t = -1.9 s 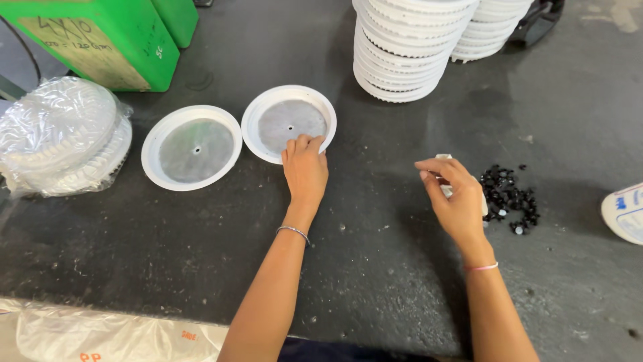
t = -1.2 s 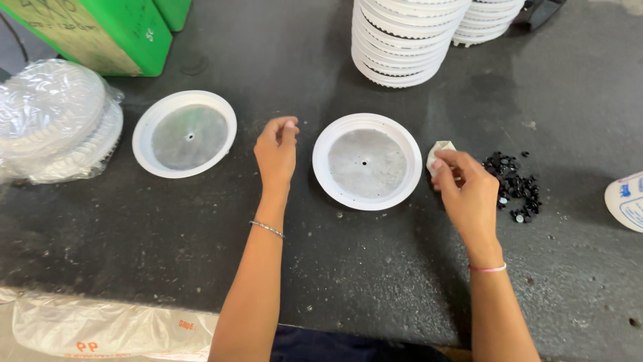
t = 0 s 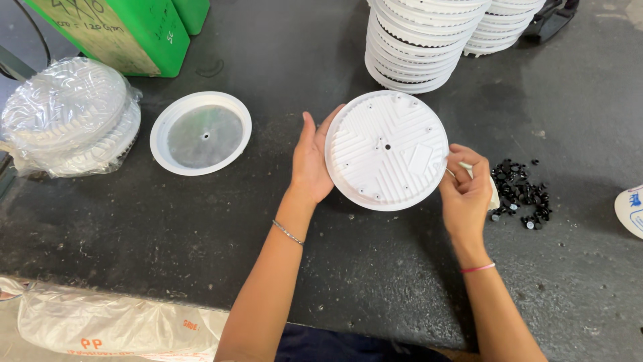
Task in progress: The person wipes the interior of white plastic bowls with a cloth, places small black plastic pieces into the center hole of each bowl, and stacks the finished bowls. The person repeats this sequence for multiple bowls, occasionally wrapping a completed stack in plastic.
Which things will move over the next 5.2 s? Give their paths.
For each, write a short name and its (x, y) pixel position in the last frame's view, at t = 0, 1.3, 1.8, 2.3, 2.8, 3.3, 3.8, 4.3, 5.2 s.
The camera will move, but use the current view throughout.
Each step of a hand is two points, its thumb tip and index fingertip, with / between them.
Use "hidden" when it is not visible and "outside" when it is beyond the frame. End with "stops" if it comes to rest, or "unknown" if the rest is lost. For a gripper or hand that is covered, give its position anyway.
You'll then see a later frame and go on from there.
white plastic bowl: (387, 150) (377, 152) (373, 159) (376, 158) (374, 163) (403, 146) (400, 164) (397, 167) (390, 166)
left hand: (303, 112)/(348, 106) (318, 116)/(347, 108) (310, 115)/(344, 116) (301, 111)/(347, 113) (299, 114)/(344, 121) (337, 127)/(363, 112) (318, 120)/(368, 108) (316, 118)/(371, 112) (324, 113)/(370, 110)
right hand: (440, 170)/(454, 158) (440, 172)/(430, 158) (434, 173)/(422, 163) (437, 174)/(425, 163) (436, 172)/(420, 165) (491, 154)/(454, 135) (505, 161)/(465, 135) (509, 158)/(454, 133) (502, 155)/(444, 133)

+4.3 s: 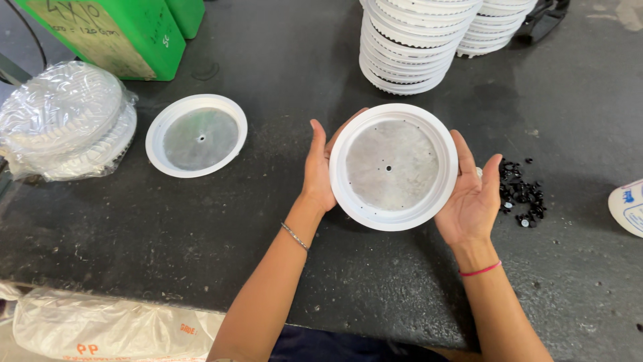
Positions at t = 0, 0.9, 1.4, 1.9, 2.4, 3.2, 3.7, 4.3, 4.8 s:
white plastic bowl: (393, 167) (386, 167) (354, 169) (362, 182) (364, 183) (366, 176) (358, 164) (383, 160) (384, 161)
crumpled off-white cloth: (478, 173) (478, 173) (478, 173) (439, 139) (386, 178) (359, 232) (439, 145) (465, 154) (465, 154)
left hand: (311, 119)/(366, 114) (319, 114)/(365, 111) (316, 118)/(341, 115) (346, 139)/(360, 127) (350, 140)/(363, 128) (347, 137)/(362, 122) (329, 127)/(339, 112) (304, 116)/(355, 109) (295, 118)/(354, 109)
right hand: (503, 157)/(449, 132) (496, 154)/(438, 133) (528, 150)/(530, 138) (455, 153)/(449, 134) (425, 189)/(404, 179) (382, 245)/(375, 228) (458, 157)/(454, 138) (469, 155)/(420, 142) (473, 157)/(426, 143)

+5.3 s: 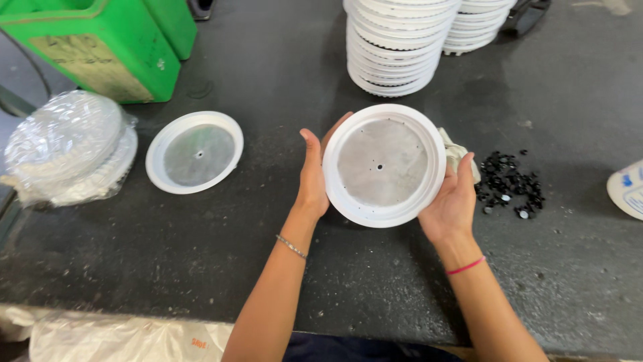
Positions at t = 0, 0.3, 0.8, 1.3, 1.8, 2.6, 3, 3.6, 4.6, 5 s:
white plastic bowl: (384, 165) (379, 176) (355, 197) (350, 193) (366, 193) (374, 194) (372, 194) (380, 194) stops
crumpled off-white cloth: (457, 156) (457, 156) (457, 156) (431, 140) (404, 139) stops
small black plastic plug: hidden hidden hidden hidden hidden hidden hidden (474, 145) (378, 185) (382, 191)
left hand: (301, 131)/(351, 117) (318, 134)/(338, 131) (334, 164)/(344, 138) (328, 163)/(339, 135) (346, 151)/(355, 139) (354, 152)/(362, 141) (352, 149)/(361, 141) (361, 150)/(370, 141) (366, 150)/(373, 140) (369, 153)/(374, 139)
right hand: (473, 156)/(427, 142) (482, 160)/(437, 143) (415, 156)/(415, 146) (439, 155)/(443, 139) (526, 149)/(525, 140) (543, 142)/(544, 136) (497, 148)/(496, 141) (478, 144)/(482, 135) (388, 191)/(385, 181) (400, 173)/(397, 145)

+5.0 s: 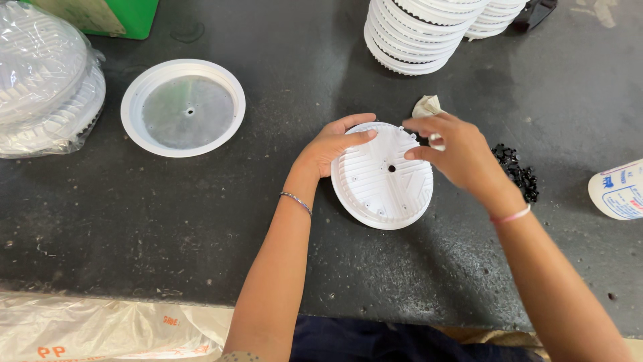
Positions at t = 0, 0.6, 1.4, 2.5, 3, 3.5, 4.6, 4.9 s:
white plastic bowl: (382, 175) (385, 174) (390, 176) outside hidden hidden hidden hidden
white plastic bowl: (183, 108) (183, 108) (183, 108) (183, 108) (183, 108) (188, 111) (390, 152) (399, 118)
left hand: (374, 133)/(375, 119) (380, 137)/(376, 110) (384, 149)/(383, 100) (297, 83)/(292, 75) (303, 98)/(283, 80) (286, 111)/(253, 87) (323, 116)/(323, 116) (313, 93)/(329, 96)
right hand: (408, 157)/(406, 127) (396, 180)/(384, 108) (419, 156)/(414, 104) outside unknown

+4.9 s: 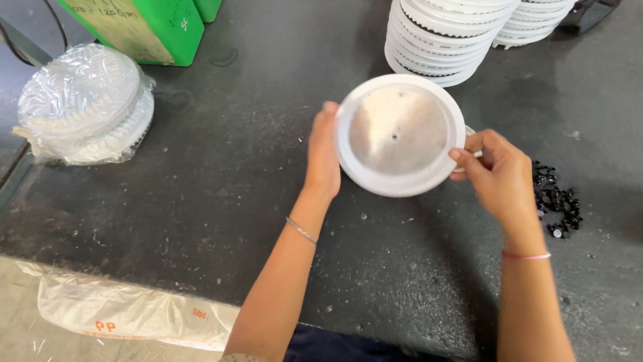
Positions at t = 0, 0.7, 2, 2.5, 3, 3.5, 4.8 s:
white plastic bowl: (399, 135) (384, 141) (391, 166) (387, 168) (377, 127) (365, 170) (367, 183)
crumpled off-white cloth: (472, 141) (472, 141) (472, 141) (472, 141) (472, 141) (437, 128) hidden
left hand: (329, 108)/(349, 110) (323, 110)/(339, 96) (308, 107)/(361, 95) (303, 108)/(358, 100) (333, 116)/(343, 113) (326, 116)/(338, 127) (341, 127)/(341, 136)
right hand: (457, 152)/(461, 152) (456, 147)/(460, 124) (506, 134)/(446, 114) (447, 141)/(430, 127) (469, 132)/(458, 129) (441, 140)/(431, 126) outside

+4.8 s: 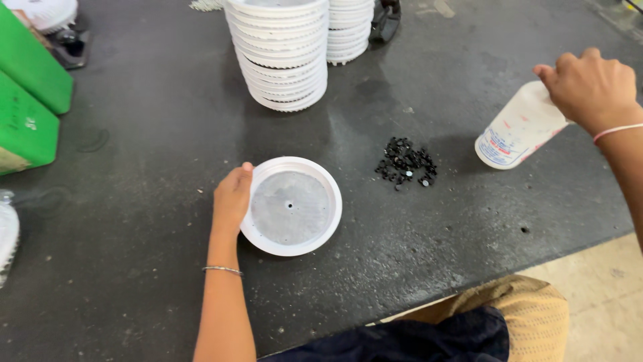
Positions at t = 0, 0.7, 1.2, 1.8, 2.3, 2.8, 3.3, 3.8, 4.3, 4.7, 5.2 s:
white plastic bowl: (289, 205) (283, 205) (287, 204) (306, 204) (304, 193) (288, 188) (294, 185) (292, 184) (289, 184) (290, 184) (297, 184)
crumpled off-white cloth: hidden (508, 157) (472, 137) (426, 111) (362, 140) (328, 138) (322, 175) (318, 174) (319, 194) (312, 154) (273, 137)
white plastic bottle with printed label: (522, 125) (561, 91) (510, 119) (465, 131) stops
left hand: (247, 166)/(252, 174) (238, 162)/(250, 170) (243, 163)/(252, 173) (266, 170)/(268, 175) (273, 184)/(268, 170) (252, 171)/(254, 151) (272, 159)/(269, 143) (267, 159)/(265, 143) (261, 158)/(261, 144) (261, 159)/(260, 145) (277, 168)/(271, 147)
right hand: (545, 72)/(569, 79) (512, 121)/(502, 125) (546, 61)/(568, 71) (465, 73)/(436, 88) (385, 126)/(367, 124) (354, 153)/(345, 140) (351, 181)/(336, 175) (351, 177)/(334, 173) (348, 198)/(333, 193) (348, 169)/(331, 164) (309, 151)/(293, 147)

